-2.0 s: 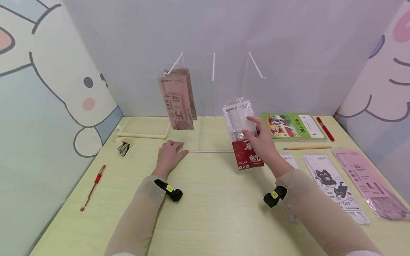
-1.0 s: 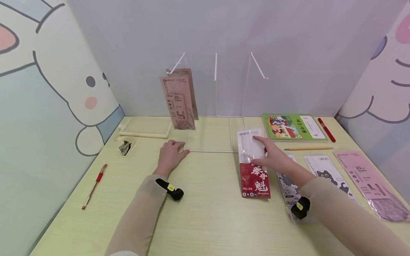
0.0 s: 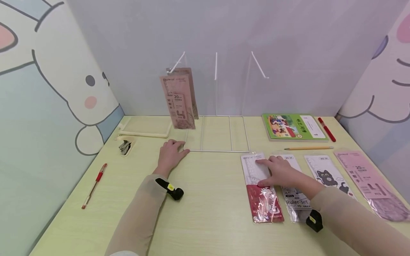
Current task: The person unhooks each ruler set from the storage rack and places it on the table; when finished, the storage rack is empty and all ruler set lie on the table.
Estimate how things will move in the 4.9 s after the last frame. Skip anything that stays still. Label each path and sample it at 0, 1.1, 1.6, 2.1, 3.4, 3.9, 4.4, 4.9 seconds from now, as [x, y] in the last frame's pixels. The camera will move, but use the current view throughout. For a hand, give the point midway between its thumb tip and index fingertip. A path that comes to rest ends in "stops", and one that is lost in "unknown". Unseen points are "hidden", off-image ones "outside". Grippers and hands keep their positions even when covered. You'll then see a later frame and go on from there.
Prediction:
red and white ruler set: [261, 186] [252, 203] stops
pink ruler set: [178, 102] [178, 102] [178, 102] [178, 102] [185, 100] [192, 101] stops
right hand: [258, 174] [239, 147] [216, 133] [197, 122] [188, 102] [195, 97] [196, 95] [194, 94]

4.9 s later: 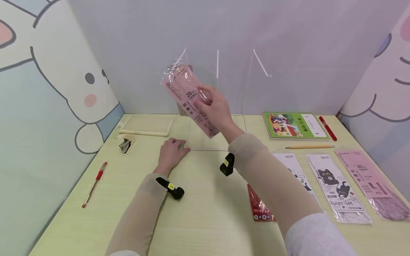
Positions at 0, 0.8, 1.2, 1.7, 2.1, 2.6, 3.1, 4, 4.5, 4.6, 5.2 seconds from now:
pink ruler set: [192, 101] [206, 114] [217, 126] [222, 137] [224, 147] [224, 165] [226, 181] [226, 184] stops
right hand: [195, 92] [211, 104] [224, 117] [228, 128] [228, 139] [228, 160] [229, 175] [229, 180] [228, 163] [226, 157] [208, 122]

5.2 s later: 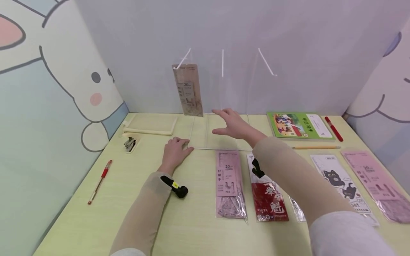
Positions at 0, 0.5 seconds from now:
right hand: [212, 121] [197, 103]

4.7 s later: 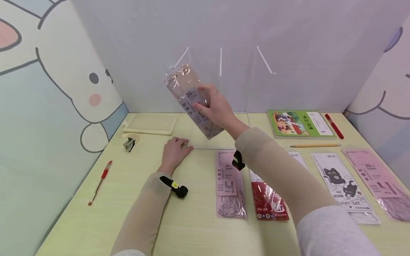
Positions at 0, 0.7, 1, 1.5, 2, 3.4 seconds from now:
grey-purple ruler set: [194, 102] [196, 107] [209, 116] [212, 132] [208, 147] [199, 180]
right hand: [196, 95] [198, 100] [210, 106] [212, 124] [209, 139] [198, 173]

